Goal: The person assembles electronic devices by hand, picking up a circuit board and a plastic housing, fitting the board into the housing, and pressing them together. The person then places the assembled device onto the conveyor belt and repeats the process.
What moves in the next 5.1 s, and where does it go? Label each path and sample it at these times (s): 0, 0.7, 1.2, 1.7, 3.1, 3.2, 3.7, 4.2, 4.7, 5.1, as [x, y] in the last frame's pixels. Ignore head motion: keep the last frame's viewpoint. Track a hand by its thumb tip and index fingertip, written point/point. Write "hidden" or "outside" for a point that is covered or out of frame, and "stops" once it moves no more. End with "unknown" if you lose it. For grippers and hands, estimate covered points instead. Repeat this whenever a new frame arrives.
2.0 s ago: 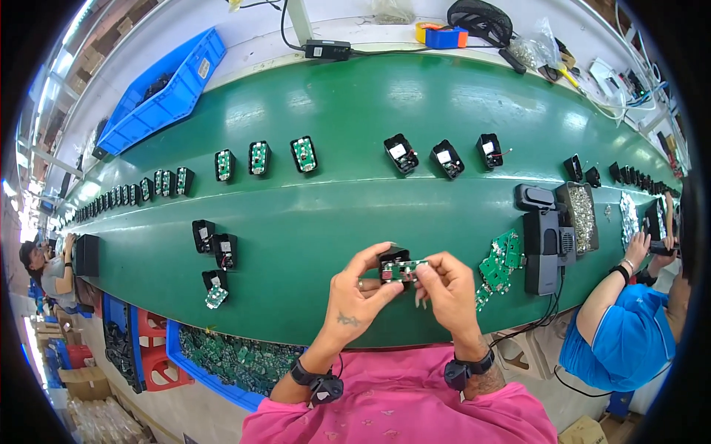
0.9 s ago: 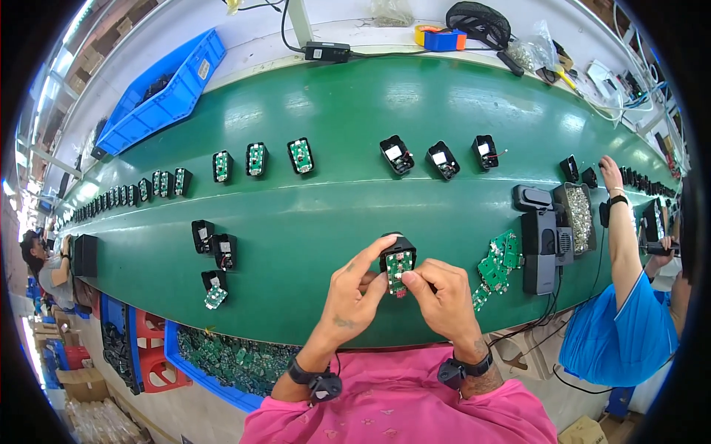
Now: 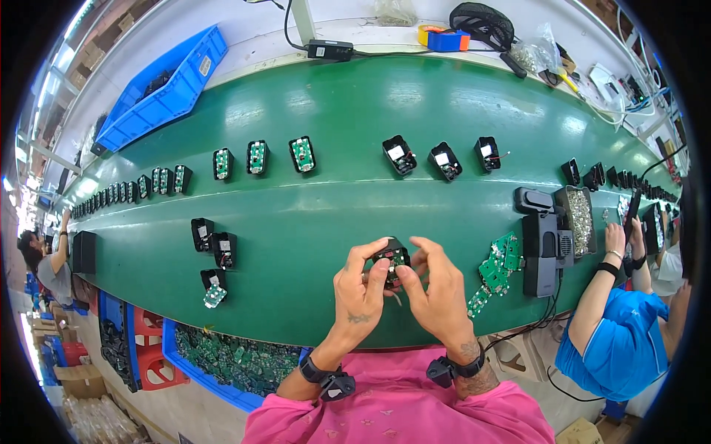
black plastic housing: [391, 262] [351, 170] [349, 147] stops
green circuit board: [391, 262] [350, 170] [349, 146] stops
black plastic housing: [399, 155] [399, 155] [399, 155] [407, 163] [391, 279] [385, 279] [389, 283] [393, 277] [399, 284] [409, 289]
green circuit board: hidden hidden hidden [512, 233] [423, 285] [413, 288] [403, 285] [402, 280] [403, 282] [399, 288]
left hand: [385, 261]/[384, 241] [338, 161]/[341, 155] [403, 182]/[386, 134] [411, 190]/[404, 142] [398, 275]/[409, 275] [399, 279]/[408, 273] [398, 290]/[405, 276] [403, 299]/[394, 251] [402, 290]/[401, 257] [408, 294]/[409, 264]
right hand: [405, 268]/[411, 254] [429, 259]/[443, 229] [504, 255]/[516, 250] [525, 240]/[523, 243] [434, 282]/[425, 278] [430, 280]/[424, 274] [413, 280]/[417, 273] [412, 278]/[419, 269] [410, 280]/[409, 265] [405, 288]/[401, 280]

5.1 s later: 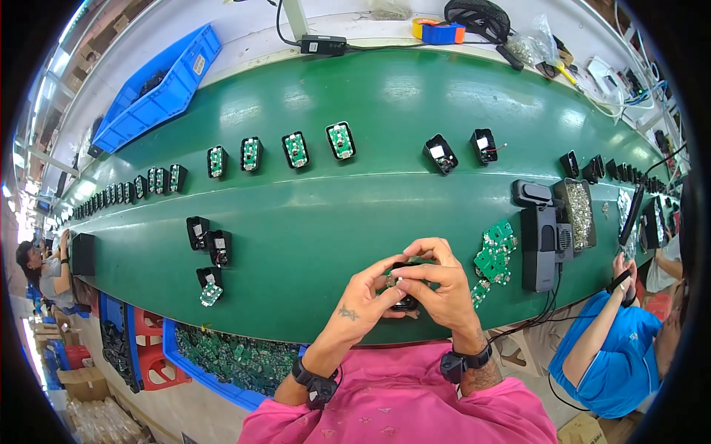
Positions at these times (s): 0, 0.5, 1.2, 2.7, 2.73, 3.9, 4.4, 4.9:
black plastic housing: [405, 283] [387, 257] [388, 264] [361, 296] [357, 294] [386, 285] [373, 260] [364, 257]
green circuit board: [396, 282] [395, 265] [394, 277] [369, 305] [365, 306] [386, 311] [376, 276] [364, 258]
left hand: [405, 288]/[405, 257] [390, 275]/[384, 241] [385, 285]/[393, 249] [361, 307]/[366, 279] [361, 305]/[361, 275] [377, 295]/[380, 269] [362, 279]/[367, 243] [358, 265]/[356, 236]
right hand: [402, 282]/[397, 273] [408, 277]/[409, 270] [403, 291]/[406, 287] [383, 307]/[385, 304] [380, 308]/[383, 303] [390, 305]/[396, 311] [382, 268]/[392, 276] [371, 257]/[382, 267]

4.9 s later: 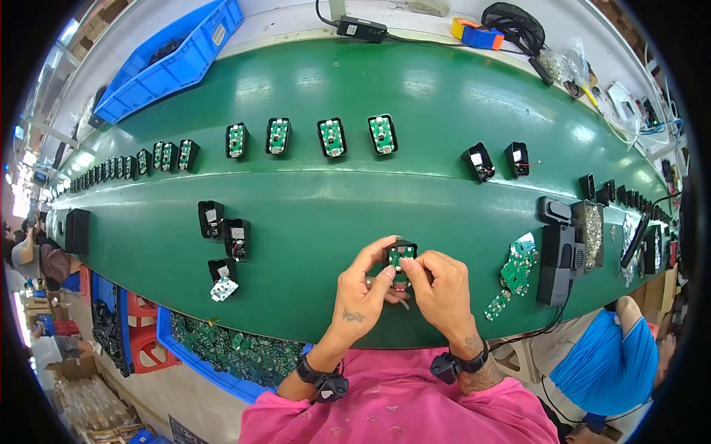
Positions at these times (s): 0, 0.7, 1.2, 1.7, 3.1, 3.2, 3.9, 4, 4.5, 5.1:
black plastic housing: [400, 262] [424, 249] [428, 139] [435, 137] stops
green circuit board: [400, 263] [424, 249] [428, 137] [435, 136] stops
black plastic housing: [479, 162] [479, 162] [479, 162] [484, 165] [431, 273] [432, 273] [435, 272] [436, 272] [436, 268] [441, 271]
green circuit board: hidden hidden hidden hidden [453, 289] [453, 288] [439, 278] [437, 281] [434, 283] [437, 276]
left hand: [390, 269]/[389, 238] [413, 241]/[415, 222] [425, 129]/[414, 118] [485, 182]/[477, 142] [430, 273]/[438, 266] [431, 274]/[439, 267] [424, 285]/[435, 274] [425, 285]/[438, 269] [426, 283]/[438, 270] [431, 286]/[431, 245]
right hand: [406, 262]/[415, 272] [424, 245]/[425, 220] [506, 289]/[522, 269] [520, 280]/[524, 271] [463, 286]/[468, 273] [465, 284]/[468, 271] [453, 278]/[449, 271] [450, 280]/[449, 272] [444, 283]/[447, 273] [445, 283]/[450, 269]

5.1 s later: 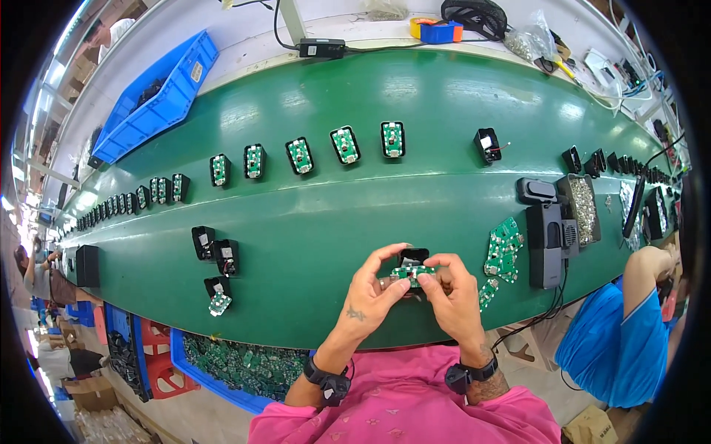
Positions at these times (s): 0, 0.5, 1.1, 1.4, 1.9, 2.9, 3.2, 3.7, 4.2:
black plastic housing: [413, 268] [417, 271] [403, 259] [406, 261] [411, 265] [403, 256] [401, 262] [402, 256] [406, 262]
green circuit board: [413, 274] [402, 280] [401, 275] [406, 279] [406, 282] [403, 270] [422, 272] [406, 266] [406, 262]
left hand: [407, 284]/[404, 245] [408, 281]/[405, 249] [400, 285]/[386, 241] [400, 289]/[386, 242] [398, 289]/[400, 242] [402, 279]/[399, 236] [404, 284]/[404, 242] [390, 269]/[394, 235] [397, 255]/[397, 238]
right hand: [423, 279]/[426, 266] [405, 282]/[405, 275] [417, 283]/[422, 281] [417, 291]/[422, 292] [419, 293]/[425, 293] [409, 273]/[417, 269] [424, 264]/[424, 276] [416, 268]/[420, 277] [413, 263]/[415, 245]

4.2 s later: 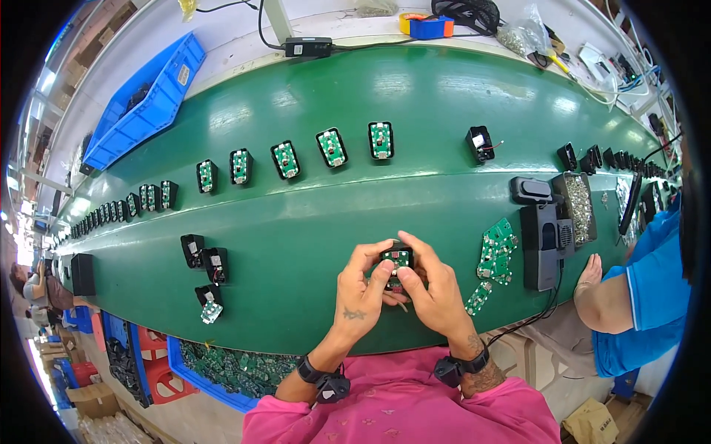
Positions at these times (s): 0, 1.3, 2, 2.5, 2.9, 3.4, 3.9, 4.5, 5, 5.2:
black plastic housing: [396, 266] [433, 139] stops
green circuit board: [396, 266] [433, 138] stops
black plastic housing: [480, 143] [480, 143] [394, 223] [382, 258] [392, 261] [390, 261] [401, 255] [396, 251] [393, 253] [405, 252]
green circuit board: hidden [487, 257] [455, 273] [413, 267] [404, 264] [392, 262] [399, 255] [397, 267] [393, 269] [406, 264]
left hand: [386, 261]/[386, 243] [474, 147]/[463, 104] [402, 225]/[409, 206] [396, 270]/[409, 251] [406, 275]/[393, 231] [392, 267]/[388, 234] [401, 261]/[401, 228] [392, 271]/[387, 230] [389, 272]/[390, 236] [395, 272]/[399, 240]
right hand: [403, 268]/[405, 249] [476, 269]/[498, 252] [448, 280]/[465, 259] [422, 263]/[425, 242] [410, 270]/[418, 249] [408, 267]/[413, 249] [419, 257]/[416, 256] [407, 280]/[410, 278] stops

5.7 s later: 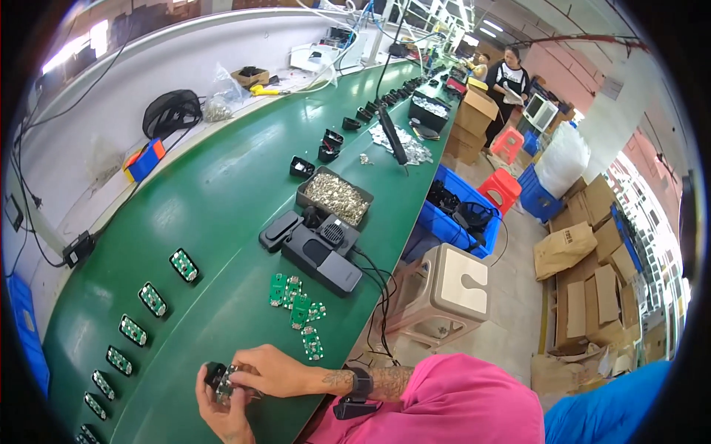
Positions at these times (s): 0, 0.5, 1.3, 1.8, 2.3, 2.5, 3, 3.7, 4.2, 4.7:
black plastic housing: [217, 376] [218, 379] [213, 378] [214, 384] [206, 383] [206, 263] [208, 224] [189, 244] stops
green circuit board: [227, 383] [229, 384] [214, 379] [214, 385] [204, 311] [203, 266] [206, 223] [187, 245] stops
black plastic housing: outside outside outside outside outside outside outside outside [210, 401] [226, 369]
left hand: [232, 392]/[200, 367] [233, 391]/[202, 369] [216, 390]/[198, 373] [208, 391]/[197, 380] [206, 391]/[197, 379] [226, 373]/[213, 362] [226, 367]/[210, 361] [159, 440]/outside [242, 426]/[188, 388] [251, 379]/[219, 357]
right hand: [234, 378]/[239, 371] [235, 383]/[244, 386] [227, 382]/[245, 381] [222, 384]/[202, 366] [222, 396]/[195, 374] [229, 271]/[219, 244] [221, 220]/[219, 191] [308, 287]/[303, 267] [323, 299]/[302, 289] [298, 287]/[297, 275]

